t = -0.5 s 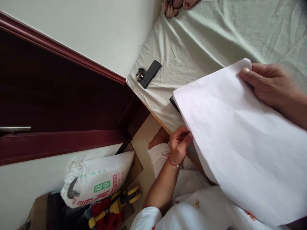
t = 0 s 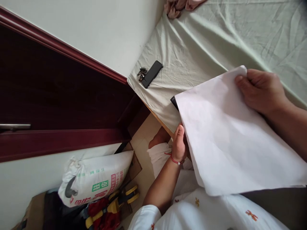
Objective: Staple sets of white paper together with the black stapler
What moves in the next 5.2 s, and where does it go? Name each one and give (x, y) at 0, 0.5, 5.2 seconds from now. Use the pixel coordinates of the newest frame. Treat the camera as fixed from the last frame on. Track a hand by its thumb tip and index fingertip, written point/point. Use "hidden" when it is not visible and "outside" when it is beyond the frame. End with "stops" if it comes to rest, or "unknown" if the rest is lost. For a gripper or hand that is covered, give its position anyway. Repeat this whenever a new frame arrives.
stack of white paper sheets: (235, 134) (224, 132) (245, 146)
right hand: (236, 79)/(247, 90) (232, 106)/(237, 101) unknown

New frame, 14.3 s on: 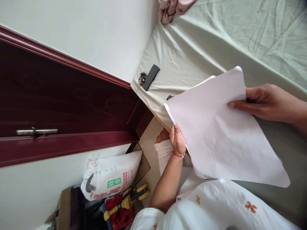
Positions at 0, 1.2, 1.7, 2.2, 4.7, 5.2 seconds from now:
stack of white paper sheets: (223, 129) (216, 128) (181, 106) (195, 103) (214, 119) (208, 103)
left hand: (175, 125)/(180, 124) (175, 125)/(180, 123) (152, 124)/(150, 120) (164, 123)/(164, 118) (171, 134)/(169, 124) (170, 128)/(168, 124)
right hand: (230, 107)/(223, 106) (229, 101)/(226, 88) (228, 120)/(223, 109) (226, 111)/(220, 101) (233, 119)/(217, 110) (223, 114)/(222, 106)

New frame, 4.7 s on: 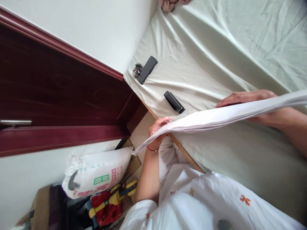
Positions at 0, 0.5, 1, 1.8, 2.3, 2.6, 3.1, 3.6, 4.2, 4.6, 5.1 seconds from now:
stack of white paper sheets: (216, 118) (209, 102) (186, 112) (235, 164) (224, 133) (226, 132) (230, 130) (230, 137) (217, 143) (216, 151) (210, 149)
left hand: (170, 131)/(169, 120) (169, 125)/(167, 120) (164, 132)/(166, 127) (183, 142)/(172, 143) (176, 115)/(175, 110) (174, 112)/(173, 102) (169, 113)/(176, 104) (166, 116)/(172, 105) (165, 126)/(162, 115) (177, 150)/(189, 143) (195, 159)/(199, 151)
right hand: (237, 118)/(220, 109) (225, 113)/(223, 106) (222, 104)/(224, 87) (231, 117)/(237, 121) unknown

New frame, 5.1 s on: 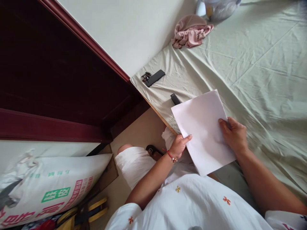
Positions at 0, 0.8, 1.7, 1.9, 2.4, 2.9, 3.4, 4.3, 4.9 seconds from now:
stack of white paper sheets: (204, 131) (203, 135) (202, 133) (205, 133) (210, 130) (209, 135) (211, 131) stops
left hand: (195, 135)/(196, 135) (189, 141)/(192, 143) (183, 138)/(186, 141) (184, 138)/(187, 139) unknown
right hand: (220, 120)/(227, 128) (217, 125)/(219, 128) (218, 126)/(228, 131) (221, 129)/(226, 129) (227, 123)/(228, 121) (226, 126)/(228, 125) (228, 124)/(231, 124) (228, 124)/(229, 122) (228, 126)/(230, 125)

